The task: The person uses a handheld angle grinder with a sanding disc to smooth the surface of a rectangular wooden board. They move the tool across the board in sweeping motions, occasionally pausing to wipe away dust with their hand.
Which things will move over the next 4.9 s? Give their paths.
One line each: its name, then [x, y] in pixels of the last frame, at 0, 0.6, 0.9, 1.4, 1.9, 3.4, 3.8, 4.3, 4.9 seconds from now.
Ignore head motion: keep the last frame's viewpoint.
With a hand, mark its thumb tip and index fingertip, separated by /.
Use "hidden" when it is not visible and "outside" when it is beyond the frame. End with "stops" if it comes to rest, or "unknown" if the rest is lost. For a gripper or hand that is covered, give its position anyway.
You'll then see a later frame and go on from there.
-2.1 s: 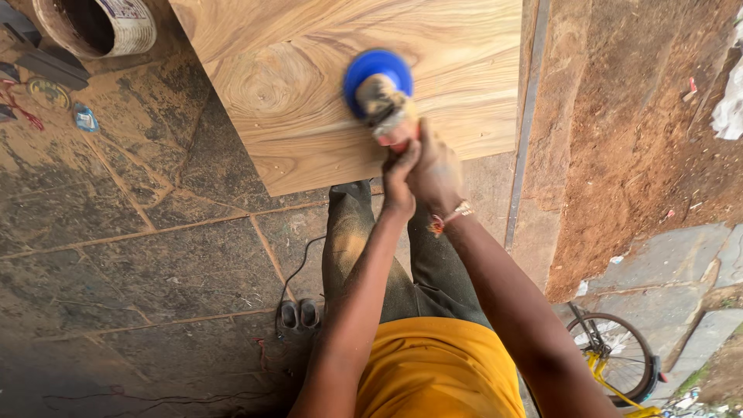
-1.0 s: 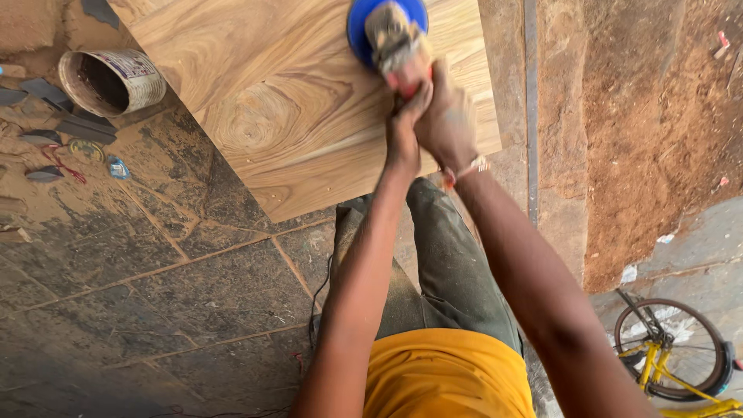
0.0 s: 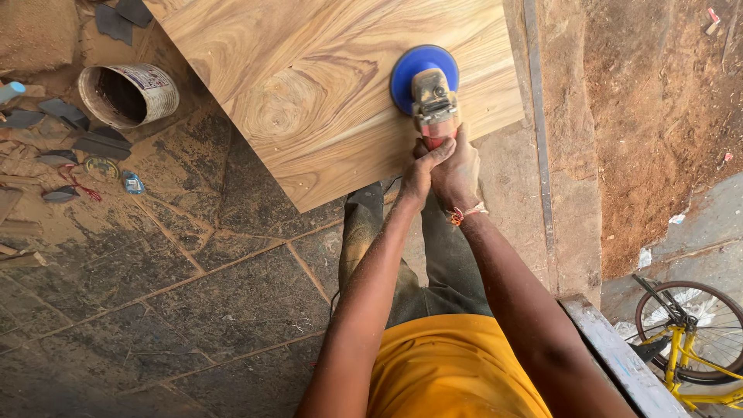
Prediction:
red angle grinder with blue sanding disc: [437, 120] [381, 148] [491, 99] [499, 112] [455, 74] [477, 22] [279, 95] outside outside
left hand: [449, 143]/[446, 141] [402, 166]/[407, 150] [506, 124]/[500, 127] [503, 142]/[493, 136] [466, 101]/[463, 93] [291, 143]/[266, 156] [263, 182]/[290, 180] [260, 178]/[292, 179] [264, 181]/[298, 183]
right hand: [418, 140]/[448, 135] [398, 168]/[409, 147] [471, 122]/[506, 111] [470, 132]/[500, 120] [439, 97]/[468, 89] [435, 46]/[475, 21] [295, 112]/[293, 81] outside outside

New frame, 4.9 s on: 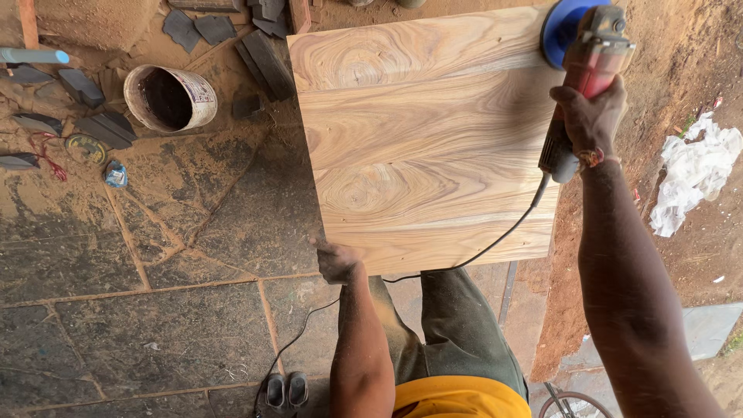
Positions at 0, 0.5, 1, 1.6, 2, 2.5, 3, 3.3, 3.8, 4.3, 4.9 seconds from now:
red angle grinder with blue sanding disc: [592, 70] [522, 165] [367, 218] [521, 229] [496, 279] [360, 295] [511, 289] [507, 287] [366, 303] [435, 244] [389, 233]
left hand: [311, 239]/[333, 246] [312, 240]/[318, 238] [194, 409]/[217, 399] outside outside/[217, 412] outside/[165, 411] [202, 415]/[206, 402] [213, 410]/[215, 397] outside/[186, 417] outside/[201, 416] [269, 396]/[272, 385]
right hand: [555, 91]/[587, 75] [493, 179]/[518, 171] [368, 244]/[384, 223] [497, 245]/[520, 234] [474, 285]/[497, 286] [357, 316]/[379, 303] [485, 299]/[508, 296] [483, 296]/[505, 294] [365, 322]/[384, 308] [419, 264]/[444, 254] [391, 255]/[407, 237]

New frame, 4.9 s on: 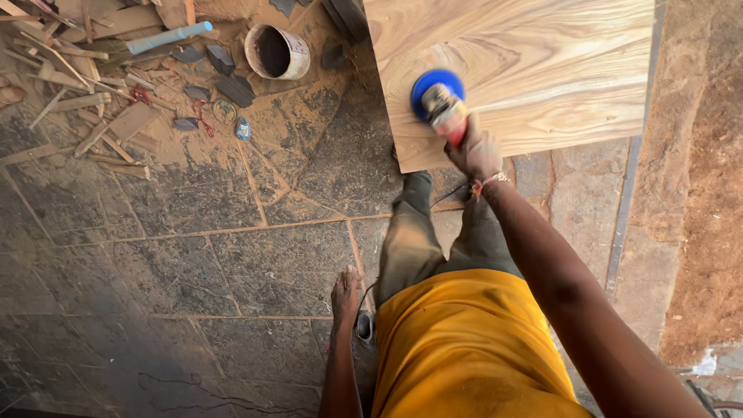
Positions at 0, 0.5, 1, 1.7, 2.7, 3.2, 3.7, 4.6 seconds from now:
red angle grinder with blue sanding disc: [449, 118] [405, 55] outside outside outside outside outside outside
left hand: [347, 268]/[351, 270] [311, 254]/[318, 260] [317, 175]/[308, 180] [439, 22]/[412, 3] outside outside outside [445, 1]/outside
right hand: [452, 141]/[468, 122] [408, 81]/[422, 57] outside outside outside outside outside outside

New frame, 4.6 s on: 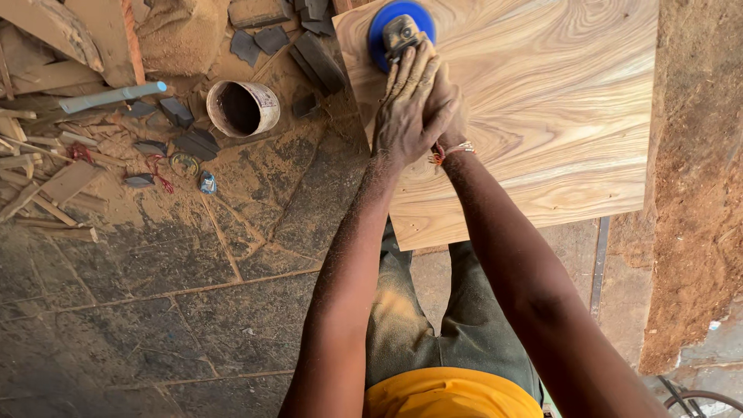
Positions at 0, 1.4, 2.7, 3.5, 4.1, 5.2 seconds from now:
red angle grinder with blue sanding disc: [410, 58] [555, 125] [635, 140] [413, 207] [632, 178] [474, 240]
left hand: [454, 101]/[433, 52] [602, 190]/[584, 131] [675, 211]/[672, 153] [459, 256]/[434, 212] [654, 251]/[662, 196] [519, 295]/[499, 250]
right hand: [416, 77]/[427, 62] [577, 155]/[555, 126] [633, 171]/[603, 153] [416, 223]/[430, 220] [609, 202]/[605, 202] [475, 254]/[489, 250]

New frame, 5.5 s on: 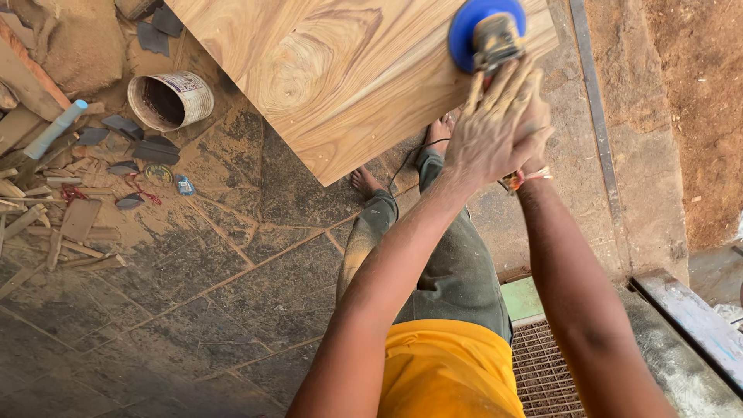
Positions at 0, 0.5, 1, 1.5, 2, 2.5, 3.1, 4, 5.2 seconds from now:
red angle grinder with blue sanding disc: [500, 64] [460, 139] [328, 185] [439, 71] [638, 147] [675, 187] [587, 223] [599, 260] outside
left hand: [545, 132]/[531, 72] [493, 202]/[479, 148] [374, 219]/[341, 187] [469, 138]/[445, 82] [333, 18]/outside [457, 24]/outside [473, 329]/[493, 295] [345, 312]/[332, 284] [288, 111]/[277, 112]
right hand: [501, 100]/[507, 97] [452, 161]/[463, 160] [350, 196]/[362, 191] [432, 105]/[458, 81] [598, 154]/[644, 143] [640, 182]/[664, 176] [568, 226]/[568, 211] [571, 261]/[560, 233] outside/[739, 177]

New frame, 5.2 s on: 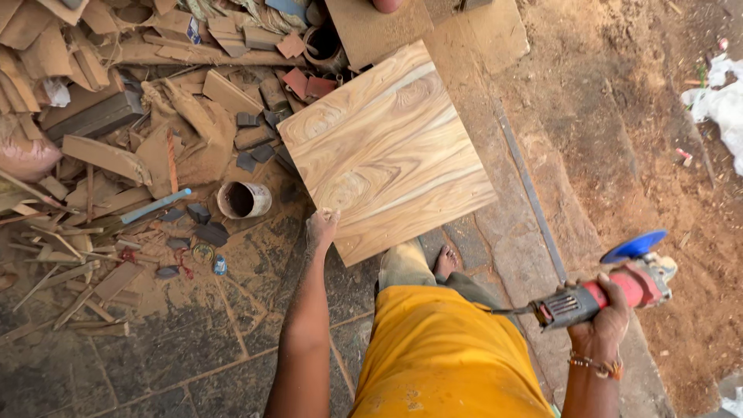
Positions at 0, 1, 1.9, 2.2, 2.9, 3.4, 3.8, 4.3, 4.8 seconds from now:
red angle grinder with blue sanding disc: [625, 288] [639, 318] [640, 288] [646, 307] [646, 335] [645, 358] [630, 351] [596, 312] [546, 300]
small square wooden table with turned legs: [389, 153] [378, 144] [388, 171] [402, 200] [419, 230] [423, 248] [412, 275] [380, 294] [318, 346]
left hand: [338, 211]/[330, 212] [366, 83]/[346, 76] [389, 149]/[368, 134] [410, 201]/[388, 165] [420, 261]/[412, 211] [427, 292]/[419, 240] [414, 314]/[402, 265] [383, 345]/[356, 303] [344, 373]/[314, 339]
right hand: [605, 278]/[600, 277] [613, 298]/[582, 303] [617, 278]/[608, 280] [625, 298]/[616, 297] [631, 322]/[621, 320] [633, 347]/[620, 344] [621, 341]/[611, 339] [584, 306]/[580, 304] [528, 297]/[522, 297]

